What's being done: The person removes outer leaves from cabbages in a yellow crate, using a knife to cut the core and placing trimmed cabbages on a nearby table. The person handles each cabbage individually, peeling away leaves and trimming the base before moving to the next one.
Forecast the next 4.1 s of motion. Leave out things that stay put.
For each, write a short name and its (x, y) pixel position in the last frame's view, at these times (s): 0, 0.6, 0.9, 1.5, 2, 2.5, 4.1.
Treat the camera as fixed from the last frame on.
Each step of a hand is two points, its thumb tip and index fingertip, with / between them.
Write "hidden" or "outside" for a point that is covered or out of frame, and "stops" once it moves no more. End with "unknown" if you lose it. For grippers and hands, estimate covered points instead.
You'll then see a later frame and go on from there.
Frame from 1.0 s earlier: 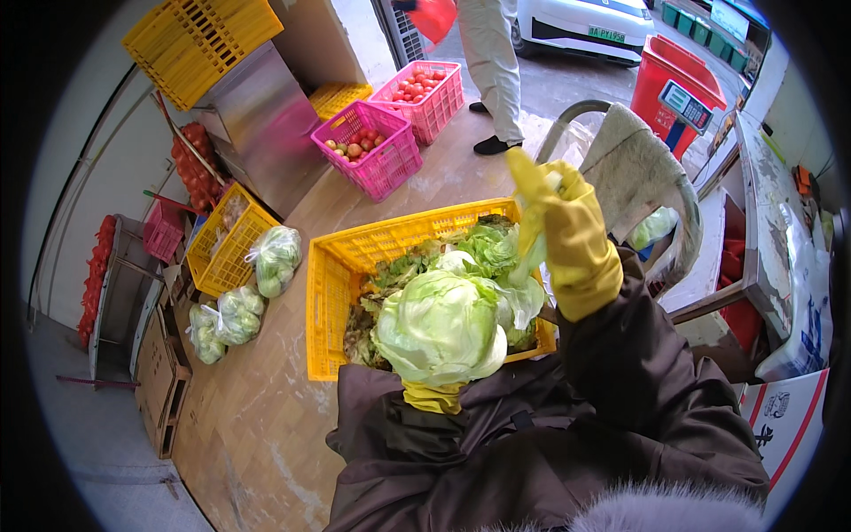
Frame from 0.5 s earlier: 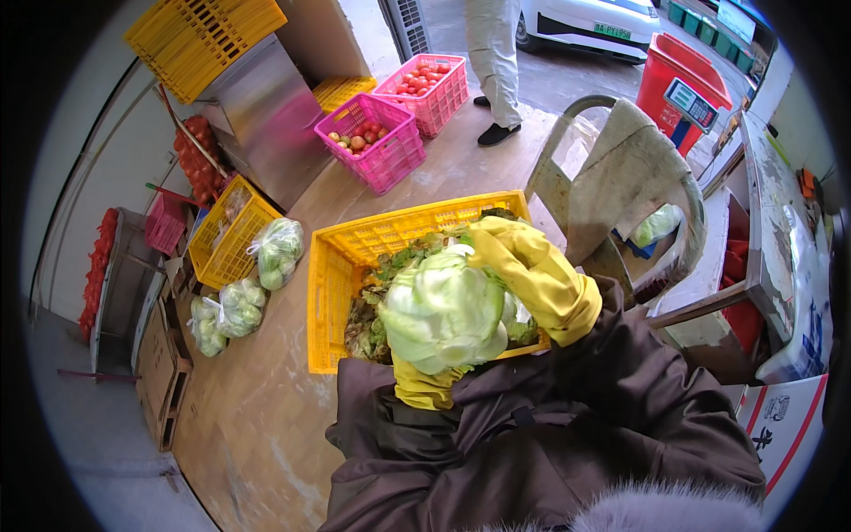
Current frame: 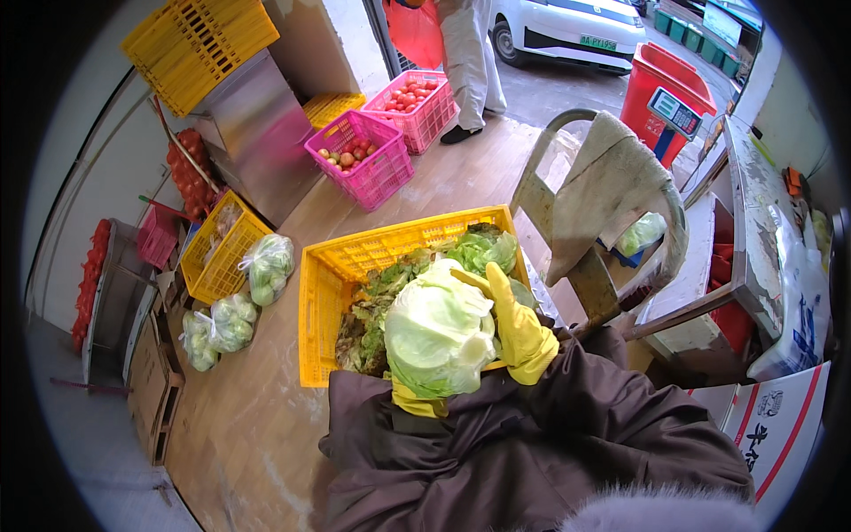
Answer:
pale green cabbage head: (439, 332) (437, 348) (440, 354) (440, 405) (459, 353) (547, 337) (516, 383)
light green outer cabbage leaf: hidden hidden (482, 351) (498, 298) hidden hidden hidden
left hand: (464, 334)/(444, 292) (486, 357)/(447, 297) (416, 321)/(462, 306) (416, 393)/(458, 351) (366, 350)/(436, 325) (492, 427)/(451, 347) (522, 386)/(520, 371)
right hand: (498, 270)/(455, 271) (457, 309)/(466, 320) (464, 308)/(464, 337) (501, 255)/(480, 261) (472, 303)/(444, 289) (555, 303)/(517, 287) (522, 318)/(493, 327)

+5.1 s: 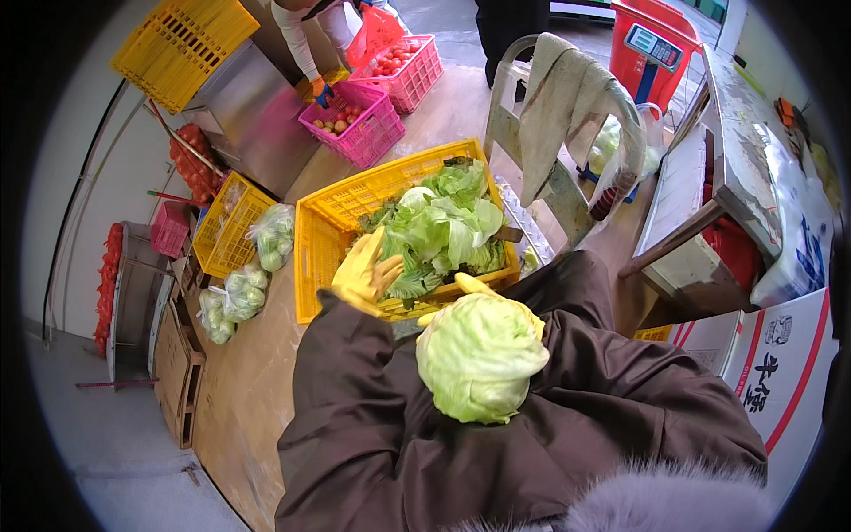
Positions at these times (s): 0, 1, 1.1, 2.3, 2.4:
pale green cabbage head: (480, 356) (561, 249) (579, 243) (780, 133) (780, 133)
left hand: (370, 237)/(376, 228) (519, 233)/(516, 201) (528, 216)/(527, 169) (377, 316)/(363, 324) (359, 312)/(372, 311)
right hand: (461, 287)/(432, 316) (610, 243)/(567, 218) (634, 220)/(582, 192) (758, 110)/(768, 124) (755, 112)/(768, 124)

